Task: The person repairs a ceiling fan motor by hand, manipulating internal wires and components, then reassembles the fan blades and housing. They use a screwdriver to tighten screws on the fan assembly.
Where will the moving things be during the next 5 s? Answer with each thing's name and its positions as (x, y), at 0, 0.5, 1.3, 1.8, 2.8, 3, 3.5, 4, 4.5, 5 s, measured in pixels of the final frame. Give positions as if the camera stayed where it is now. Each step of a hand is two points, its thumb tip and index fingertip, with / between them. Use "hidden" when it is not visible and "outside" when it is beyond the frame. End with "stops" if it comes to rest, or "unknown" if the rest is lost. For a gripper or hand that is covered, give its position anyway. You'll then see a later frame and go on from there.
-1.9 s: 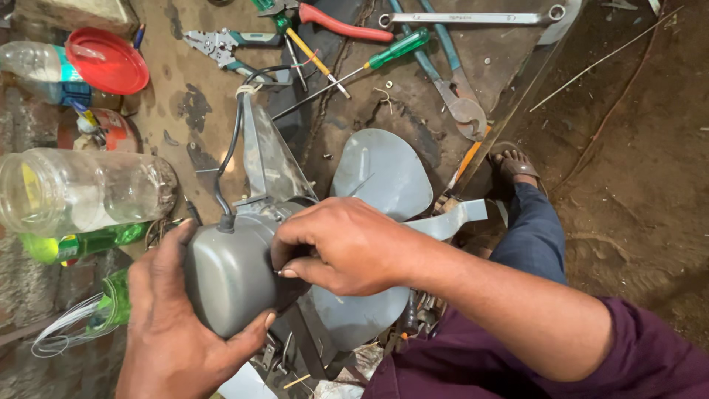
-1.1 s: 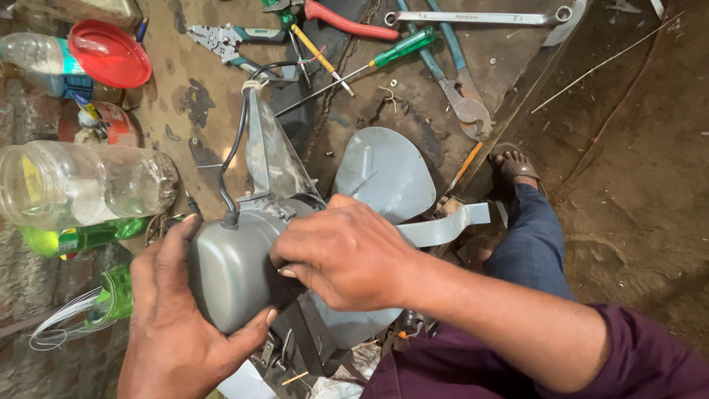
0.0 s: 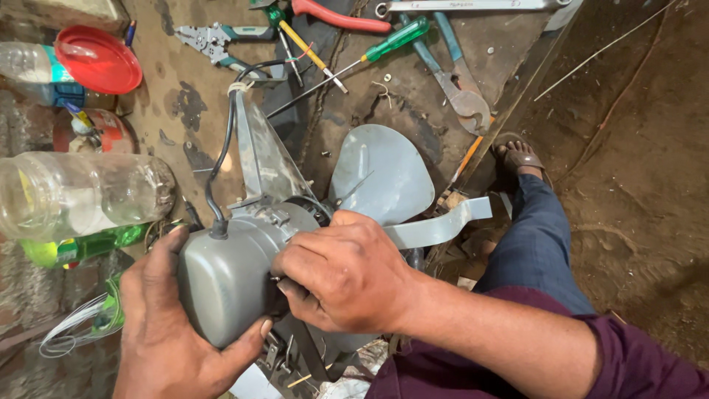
left hand: (260, 324)/(170, 229) (262, 323)/(177, 226) (265, 318)/(173, 225) (271, 314)/(185, 217) (271, 314)/(182, 221) (270, 315)/(180, 220) (266, 316)/(173, 226) (268, 317)/(179, 224) stops
right hand: (291, 289)/(291, 273) (291, 287)/(298, 279) (294, 283)/(293, 270) (294, 281)/(300, 272) (292, 282)/(286, 262) (292, 280)/(287, 263) (298, 273)/(286, 258) (295, 280)/(284, 263) (294, 284)/(290, 266) (289, 280)/(300, 268)

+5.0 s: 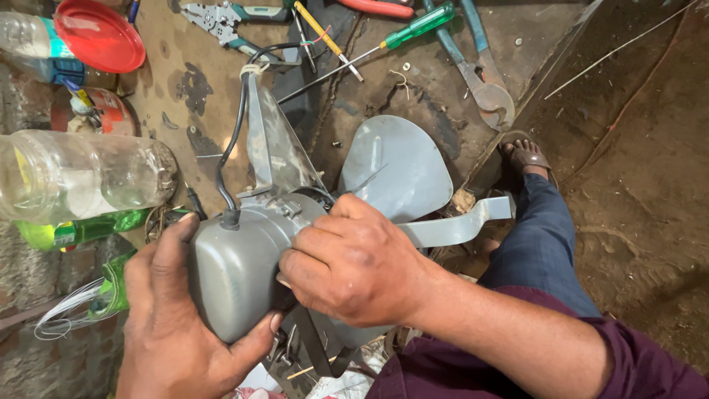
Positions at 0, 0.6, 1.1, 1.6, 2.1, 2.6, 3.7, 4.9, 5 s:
grey metal fan with motor housing: (264, 255) (253, 302) (271, 316) (267, 322) (271, 312) (271, 305) (297, 286) (272, 265) (273, 267)
left hand: (270, 317)/(179, 215) (270, 351)/(197, 234) (297, 358)/(240, 258) (295, 358)/(230, 271) (300, 345)/(235, 261) (299, 340)/(231, 257) (300, 345)/(214, 268) (292, 303)/(187, 257) (294, 302)/(189, 259)
right hand: (293, 282)/(307, 271) (289, 324)/(301, 310) (329, 291)/(331, 277) (327, 269)/(346, 275) (333, 264)/(349, 264) (327, 264)/(345, 268) (406, 155)/(405, 138) (347, 267)/(337, 261) (348, 268)/(338, 259)

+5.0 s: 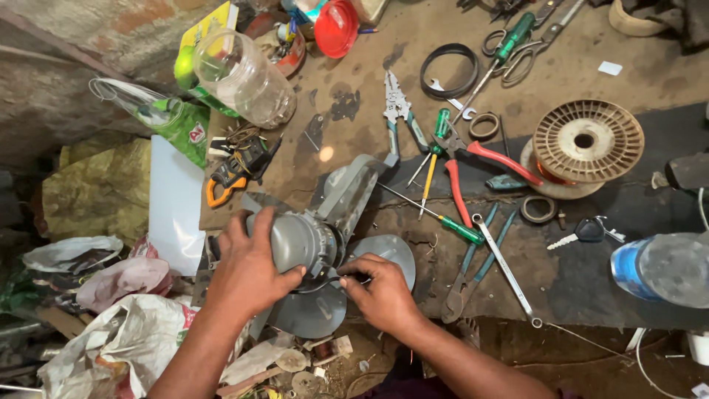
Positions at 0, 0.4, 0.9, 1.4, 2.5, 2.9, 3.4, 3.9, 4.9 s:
small metal screw: (336, 278) (337, 275) (340, 274) (318, 259) (309, 249) (310, 248) (311, 248) hidden hidden
right hand: (344, 281)/(341, 271) (345, 280)/(343, 269) (351, 273)/(347, 263) (322, 261)/(324, 252) (316, 252)/(315, 241) (317, 251)/(316, 241) (315, 253)/(317, 242) (319, 256)/(317, 245) (318, 259)/(321, 252)

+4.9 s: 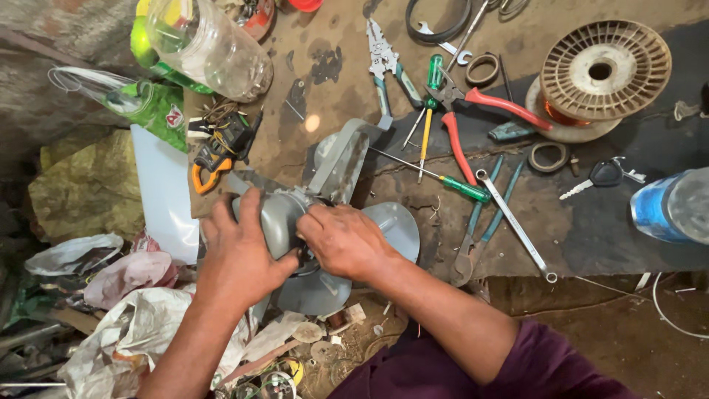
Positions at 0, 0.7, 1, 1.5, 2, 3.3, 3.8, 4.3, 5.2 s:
long green-handled screwdriver: (441, 178) (441, 178) (423, 197) (468, 253) (443, 291) (447, 266) (444, 255) (446, 245) (467, 178)
left hand: (295, 261)/(251, 186) (294, 259)/(256, 194) (294, 262)/(260, 200) (295, 256)/(260, 200) (295, 255)/(260, 201) (296, 252)/(260, 197) (295, 252)/(259, 197) (295, 258)/(258, 193) (279, 267)/(263, 187)
right hand: (308, 241)/(310, 234) (398, 210)/(406, 188) (451, 205)/(451, 190) (504, 273)/(503, 251) (474, 306)/(468, 279) (483, 277)/(491, 264) (478, 270)/(491, 261) (487, 251)/(496, 256) (387, 204)/(385, 198)

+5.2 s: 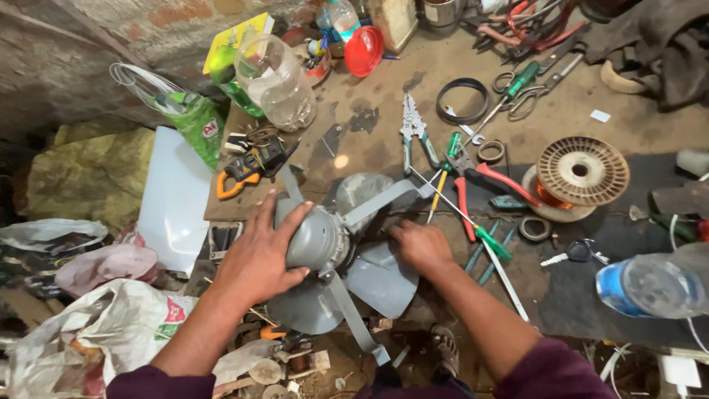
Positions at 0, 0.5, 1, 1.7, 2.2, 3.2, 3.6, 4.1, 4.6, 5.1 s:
grey metal fan with motor housing: (323, 239) (325, 240) (325, 242) (328, 243) (337, 249) (321, 249) (312, 252) (330, 240) (317, 240) (335, 243)
left hand: (307, 273)/(312, 198) (306, 275)/(317, 200) (315, 270)/(300, 194) (319, 273)/(303, 197) (330, 266)/(305, 200) (314, 260)/(262, 206) (180, 229)/(161, 219) (331, 191)/(312, 176) (195, 125)/(186, 110) (329, 187)/(305, 171)
right hand: (404, 242)/(403, 236) (390, 230)/(390, 228) (375, 266)/(381, 252) (340, 252)/(347, 241) (389, 184)/(399, 177) (380, 188)/(390, 179) (379, 206)/(387, 195) (389, 202)/(398, 192) (388, 206)/(396, 197) (395, 198)/(399, 192)

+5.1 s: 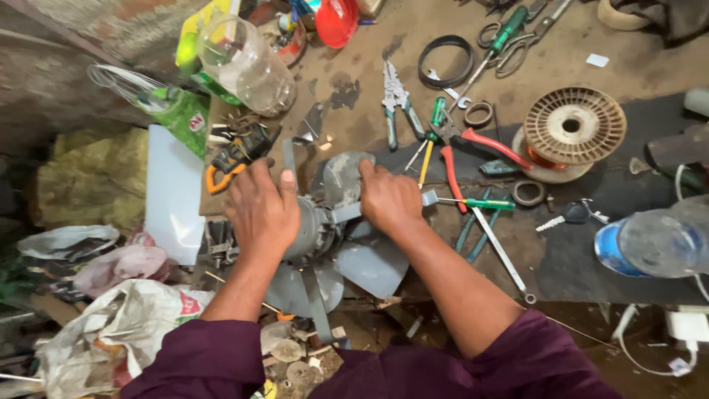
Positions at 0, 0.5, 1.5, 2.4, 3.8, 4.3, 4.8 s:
grey metal fan with motor housing: (308, 231) (308, 229) (311, 220) (308, 224) (295, 232) (285, 230) (285, 230)
small metal screw: hidden hidden (326, 237) hidden hidden (311, 298) (306, 303)
left hand: (293, 175)/(269, 162) (302, 260)/(280, 188) (305, 252)/(285, 180) (297, 256)/(289, 182) (289, 253)/(262, 194) (310, 301)/(306, 304) (300, 295)/(303, 306)
right hand: (367, 180)/(371, 174) (365, 178)/(368, 175) (333, 239)/(332, 229) (341, 196)/(341, 188) (311, 245)/(311, 234) (315, 308)/(314, 296) (309, 304)/(312, 299)

